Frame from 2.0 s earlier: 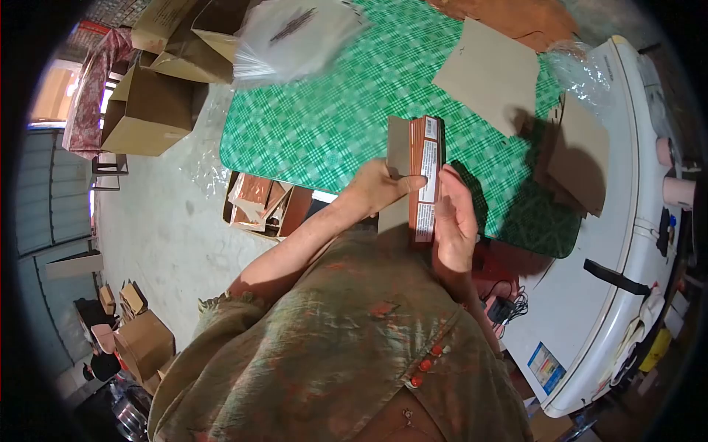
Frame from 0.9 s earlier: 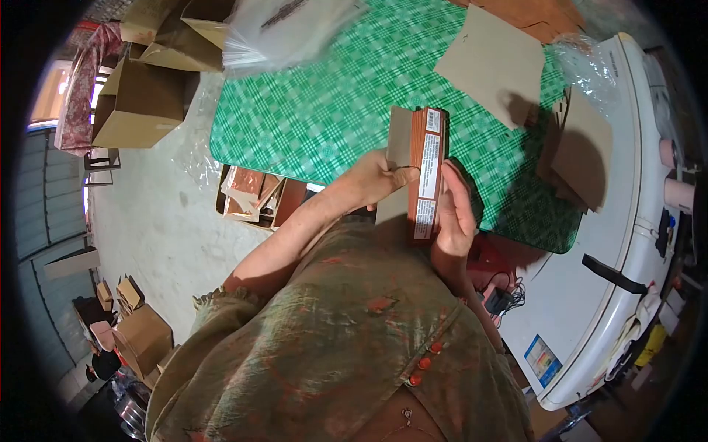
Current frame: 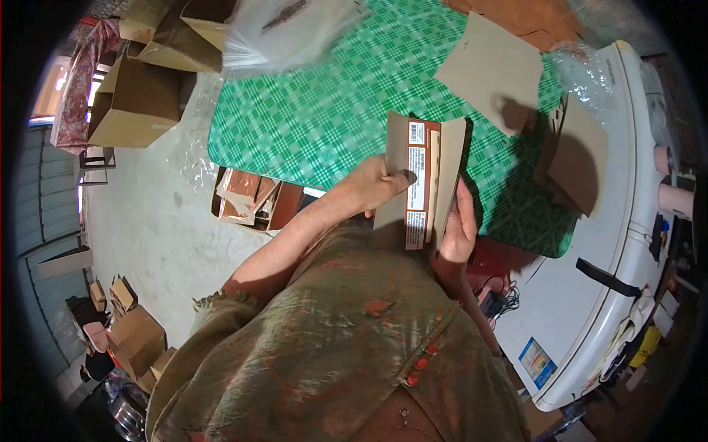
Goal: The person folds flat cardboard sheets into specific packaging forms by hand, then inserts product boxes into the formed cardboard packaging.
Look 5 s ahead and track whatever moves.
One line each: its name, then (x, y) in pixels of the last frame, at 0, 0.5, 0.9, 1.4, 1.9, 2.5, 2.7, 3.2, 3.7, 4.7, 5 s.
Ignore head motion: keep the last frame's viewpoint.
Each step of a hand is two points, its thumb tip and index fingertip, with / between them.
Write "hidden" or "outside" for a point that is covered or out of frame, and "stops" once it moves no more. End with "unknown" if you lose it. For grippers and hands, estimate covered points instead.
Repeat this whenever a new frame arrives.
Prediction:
stack of printed cardboard sheets: (420, 182) (430, 142) (448, 134) (451, 161) (494, 69) stops
stack of printed cardboard sheets: (579, 154) (579, 154) (579, 154) (579, 154) (579, 154) (574, 159) (573, 160) (537, 131) (426, 108) (406, 100) (400, 102)
left hand: (413, 175)/(405, 194) (404, 155)/(403, 155) (396, 161)/(395, 151) (440, 148)/(447, 142) (484, 46)/(459, 46) (566, 162)/(545, 159) (557, 157)/(544, 152) (481, 120)/(481, 108) (373, 128)/(371, 113) (370, 127)/(369, 115) (368, 100)/(374, 88)
right hand: (452, 203)/(454, 172) (493, 188)/(494, 158) (486, 174)/(485, 153) (519, 153)/(485, 133) (584, 161)/(604, 158) (584, 187)/(602, 184) (582, 189)/(598, 186) (589, 183)/(593, 170) (475, 123)/(476, 103) (454, 137)/(456, 139) (452, 144)/(447, 134)

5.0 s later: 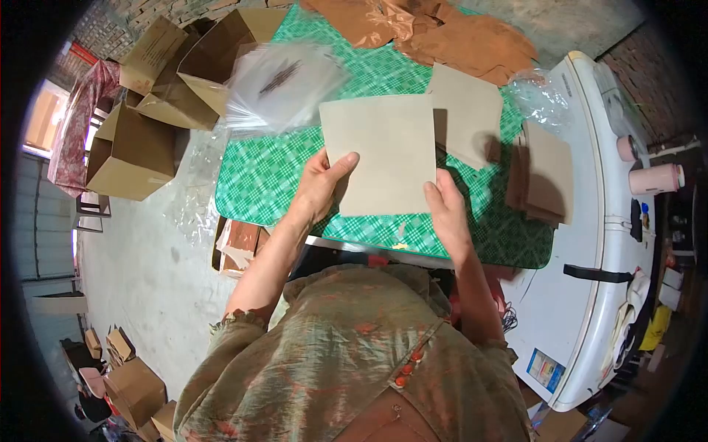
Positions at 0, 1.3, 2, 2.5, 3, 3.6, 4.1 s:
stack of printed cardboard sheets: (382, 155) (386, 174) (382, 193) (390, 201) (385, 183) (376, 182) (396, 187)
left hand: (356, 157)/(359, 145) (356, 171)/(357, 160) (357, 177)/(355, 170) (361, 180)/(360, 172) (356, 176)/(353, 168) (350, 175)/(350, 166) (365, 200)/(360, 186)
right hand: (428, 185)/(423, 177) (433, 193)/(428, 183) (433, 202)/(418, 188) (433, 211)/(415, 202) (422, 205)/(417, 194) (424, 205)/(419, 201) (421, 204)/(421, 188)

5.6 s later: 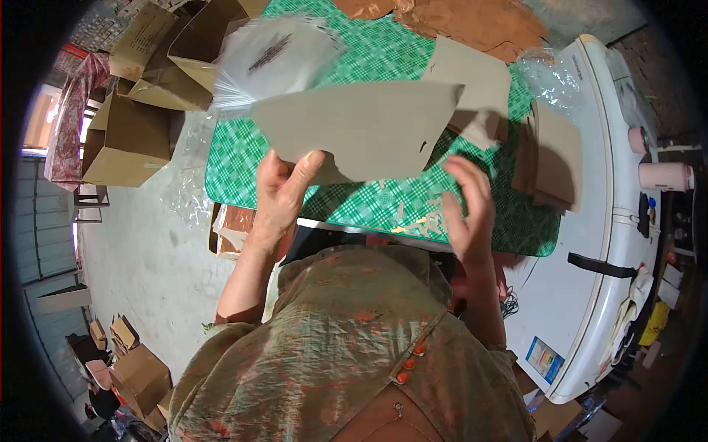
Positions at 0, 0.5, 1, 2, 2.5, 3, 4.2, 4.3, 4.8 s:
stack of printed cardboard sheets: (356, 130) (379, 146) (421, 143) (400, 217) (391, 183) (369, 177) (387, 192) stops
left hand: (319, 155)/(317, 138) (341, 171)/(342, 156) (282, 153)/(335, 135) (377, 218)/(384, 203) (381, 172)/(389, 174) (372, 165)/(388, 160) (384, 167)/(392, 172) (382, 166)/(390, 172) (376, 159)/(386, 170)
right hand: (449, 192)/(452, 167) (426, 169)/(426, 154) (457, 175)/(442, 157) (424, 218)/(415, 204) (399, 179)/(433, 143) (370, 197)/(396, 140) (411, 198)/(412, 158) (409, 204)/(416, 162) (402, 218)/(418, 180)

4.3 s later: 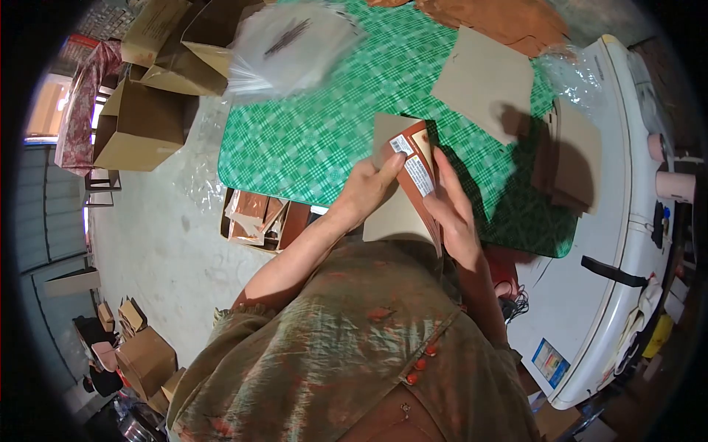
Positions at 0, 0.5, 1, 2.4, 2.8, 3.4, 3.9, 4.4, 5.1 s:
stack of printed cardboard sheets: (406, 183) (407, 181) (416, 181) (421, 175) (418, 172) (422, 176) (400, 166) (397, 170) (400, 175)
left hand: (402, 155)/(410, 162) (397, 148)/(406, 160) (396, 148)/(404, 159) (375, 136)/(404, 154) (381, 137)/(400, 161) (405, 167)/(408, 169) (395, 157)/(400, 171) (411, 177)/(409, 160) (412, 178)/(410, 161)
right hand: (428, 196)/(437, 154) (420, 211)/(438, 172) (424, 210)/(444, 175) (369, 217)/(404, 167) (346, 252)/(353, 201) (454, 197)/(476, 154) (409, 195)/(425, 144) (405, 211)/(421, 148) (439, 184)/(422, 145)

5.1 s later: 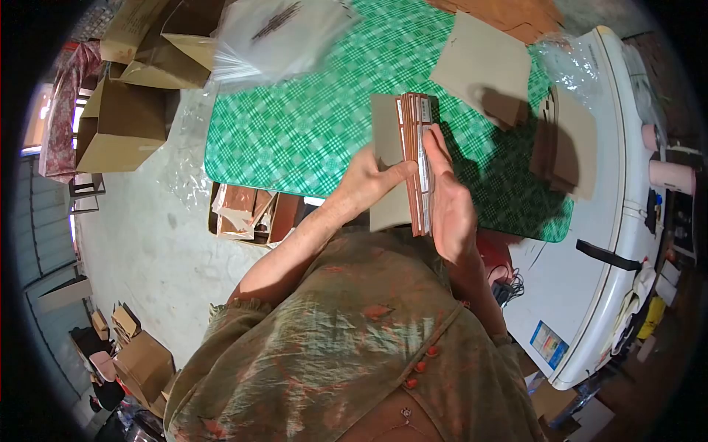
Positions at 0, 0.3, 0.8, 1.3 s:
left hand: (416, 166)/(411, 148) (425, 176)/(415, 139) (423, 175)/(411, 141) (436, 190)/(416, 133)
right hand: (448, 172)/(427, 132) (441, 174)/(428, 132) (462, 163)/(431, 133) (451, 164)/(433, 131)

